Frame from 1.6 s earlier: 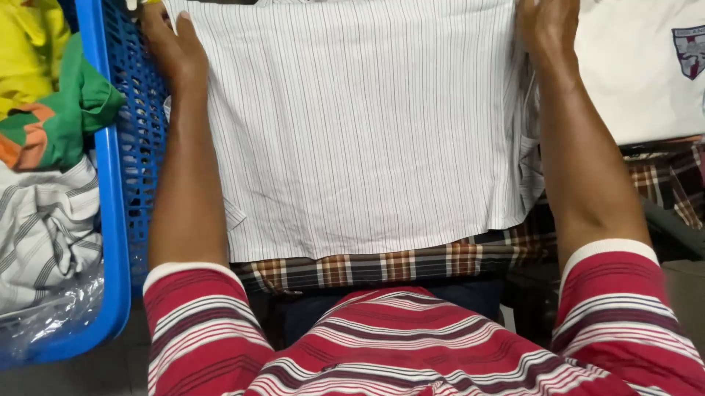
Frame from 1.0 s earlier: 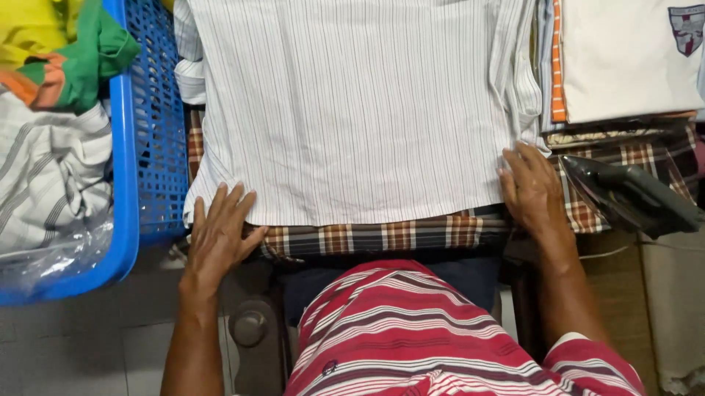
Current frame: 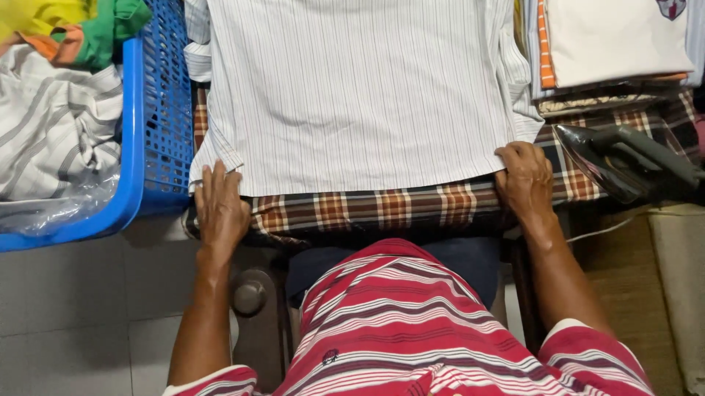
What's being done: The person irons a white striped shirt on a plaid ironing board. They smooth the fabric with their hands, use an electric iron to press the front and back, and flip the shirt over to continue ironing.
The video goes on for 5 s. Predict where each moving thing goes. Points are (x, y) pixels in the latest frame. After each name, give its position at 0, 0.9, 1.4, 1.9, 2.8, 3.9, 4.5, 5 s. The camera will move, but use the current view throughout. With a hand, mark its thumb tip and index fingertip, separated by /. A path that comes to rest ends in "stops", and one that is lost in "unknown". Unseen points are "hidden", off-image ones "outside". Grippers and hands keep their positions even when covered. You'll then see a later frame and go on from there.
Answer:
dark electric iron: (626, 163) (626, 163) (616, 152) (621, 156) (433, 133) (356, 115) (323, 109) (295, 115)
left hand: (240, 203)/(239, 178) (231, 198)/(237, 190) (286, 169)/(285, 147) (311, 148)/(292, 117) (243, 109)/(210, 93) (231, 114)/(227, 116) (226, 113)/(225, 116) (222, 113)/(222, 116)
right hand: (502, 167)/(497, 156) (536, 175)/(524, 169) (602, 132)/(628, 120) (602, 140)/(638, 131) (416, 119)/(425, 106) (334, 99)/(346, 90) (296, 96)/(308, 82) (269, 109)/(271, 96)

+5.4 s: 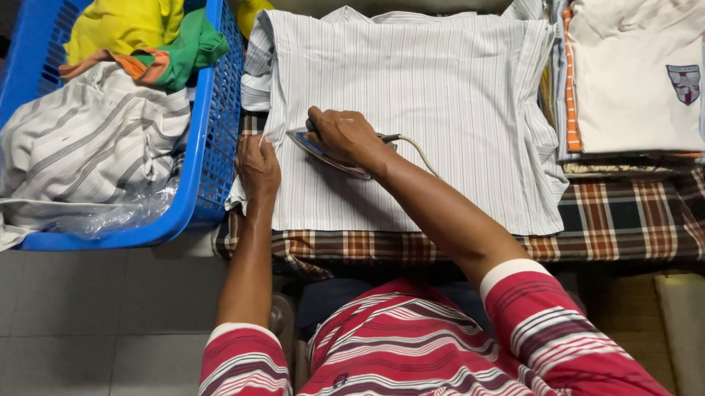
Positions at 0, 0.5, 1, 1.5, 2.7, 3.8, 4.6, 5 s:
dark electric iron: (335, 151) (327, 184) (333, 186) (361, 167) (489, 136) (457, 200) (494, 149) (494, 132)
left hand: (267, 139)/(266, 142) (263, 137)/(264, 140) (263, 138)/(264, 140) (278, 139)/(268, 122) (333, 152)/(320, 133) (332, 176)/(319, 154) (319, 189)/(305, 165) (318, 189)/(304, 167)
right hand: (309, 139)/(317, 128) (307, 184)/(306, 169) (308, 183)/(313, 168) (339, 155)/(347, 146) (486, 106)/(500, 105) (446, 202)/(443, 192) (482, 120)/(496, 116) (486, 103)/(500, 97)

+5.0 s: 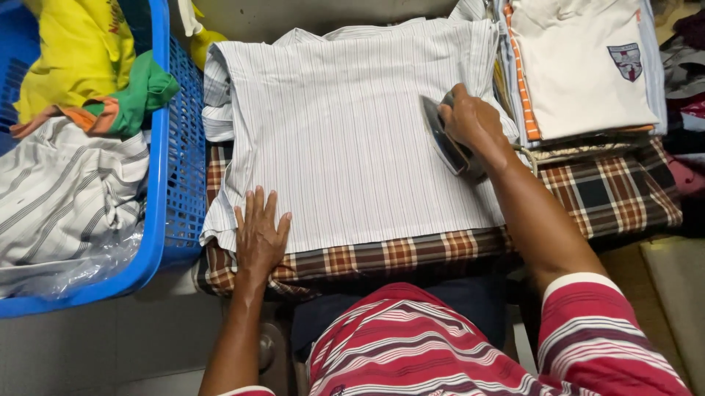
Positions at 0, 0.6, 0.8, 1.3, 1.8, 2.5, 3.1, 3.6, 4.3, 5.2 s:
dark electric iron: (453, 135) (450, 122) (431, 137) (407, 124) (376, 120) (329, 135) (303, 148) (301, 170) (291, 214) (394, 253)
left hand: (290, 214)/(274, 194) (288, 217)/(272, 192) (291, 216)/(274, 195) (290, 216)/(274, 195) (289, 214)/(273, 194) (288, 215)/(273, 194) (287, 215)/(271, 194) (263, 212)/(250, 193) (204, 217)/(222, 190) (318, 197)/(311, 177)
right hand: (441, 109)/(454, 101) (442, 91)/(455, 89) (412, 117)/(419, 106) (389, 106)/(394, 97) (355, 101)/(362, 92) (308, 123)/(311, 111) (284, 139)/(283, 127) (279, 160)/(279, 149) (274, 211)/(268, 196) (380, 252)/(374, 239)

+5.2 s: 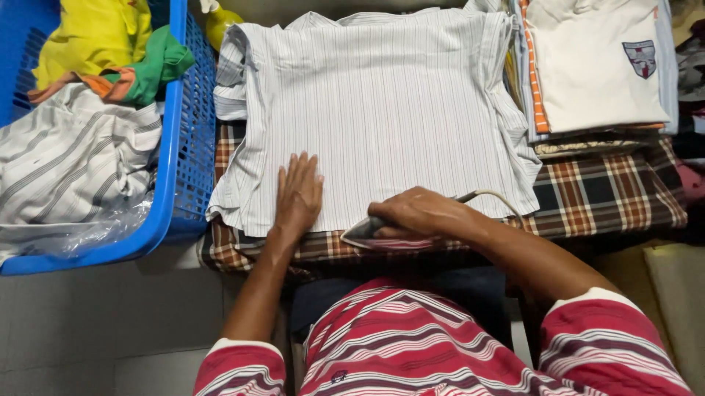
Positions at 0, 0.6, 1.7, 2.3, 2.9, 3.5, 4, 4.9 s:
white pinstriped shirt: (374, 121) (374, 121) (374, 121) (374, 121) (374, 121) (377, 118) (384, 163) (379, 169)
dark electric iron: (394, 231) (436, 146) (468, 154) (558, 200) (619, 195) stops
left hand: (322, 178)/(316, 158) (371, 188)/(353, 162) (359, 220)/(349, 190) (267, 237)/(272, 212) (256, 234)/(265, 207) (244, 222)/(254, 214) (253, 290)/(255, 301) (326, 316)/(316, 291)
right hand: (380, 232)/(376, 220) (422, 126)/(433, 116) (455, 130)/(470, 122) (551, 191)/(552, 170) (522, 219)/(524, 182) (528, 215)/(519, 205) (548, 281)/(555, 289) (496, 293)/(507, 298)

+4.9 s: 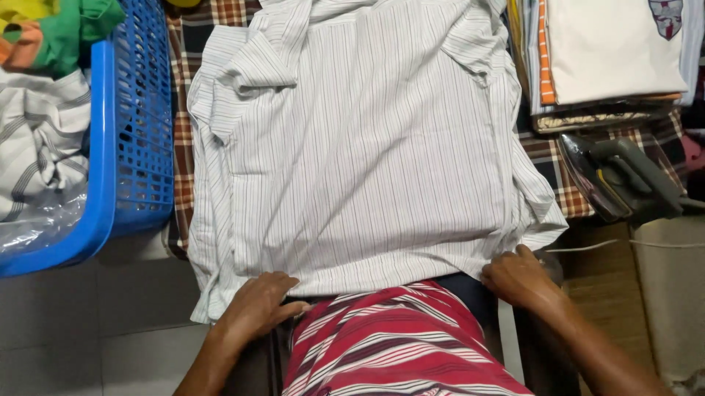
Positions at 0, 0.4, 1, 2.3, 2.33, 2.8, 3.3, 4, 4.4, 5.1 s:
left hand: (307, 309)/(297, 281) (280, 277)/(288, 272) (307, 282)/(309, 279) (257, 55)/(233, 25) (258, 54)/(231, 25) (237, 41)/(220, 37) (260, 126)/(243, 110) (217, 199)/(208, 198) (261, 238)/(239, 258) (221, 238)/(213, 242)
right hand: (483, 279)/(495, 283) (490, 262)/(489, 266) (475, 327)/(470, 325) (460, 43)/(471, 21) (462, 43)/(471, 23) (469, 39)/(471, 32) (465, 95)/(473, 70) (527, 178)/(537, 177) (524, 190)/(536, 194) (530, 195)/(555, 184)

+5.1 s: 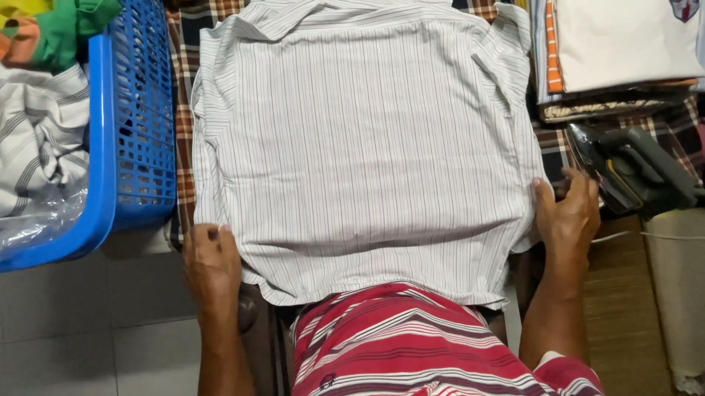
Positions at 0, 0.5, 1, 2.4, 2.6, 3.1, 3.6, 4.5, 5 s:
dark electric iron: (630, 167) (630, 167) (629, 165) (457, 103) (457, 114) (443, 91) (424, 84) (399, 96) (385, 90)
left hand: (225, 229)/(217, 233) (273, 181)/(252, 158) (291, 156)/(270, 127) (260, 148)/(232, 131) (259, 149)/(231, 131) (259, 151)/(230, 133) stops
right hand: (538, 185)/(564, 172) (482, 165)/(493, 137) (628, 155)/(661, 145) (452, 73)/(472, 64) (448, 86)/(467, 77) (432, 64)/(450, 53) (411, 56)/(428, 43) (384, 81)/(391, 66) (369, 74)/(376, 59)

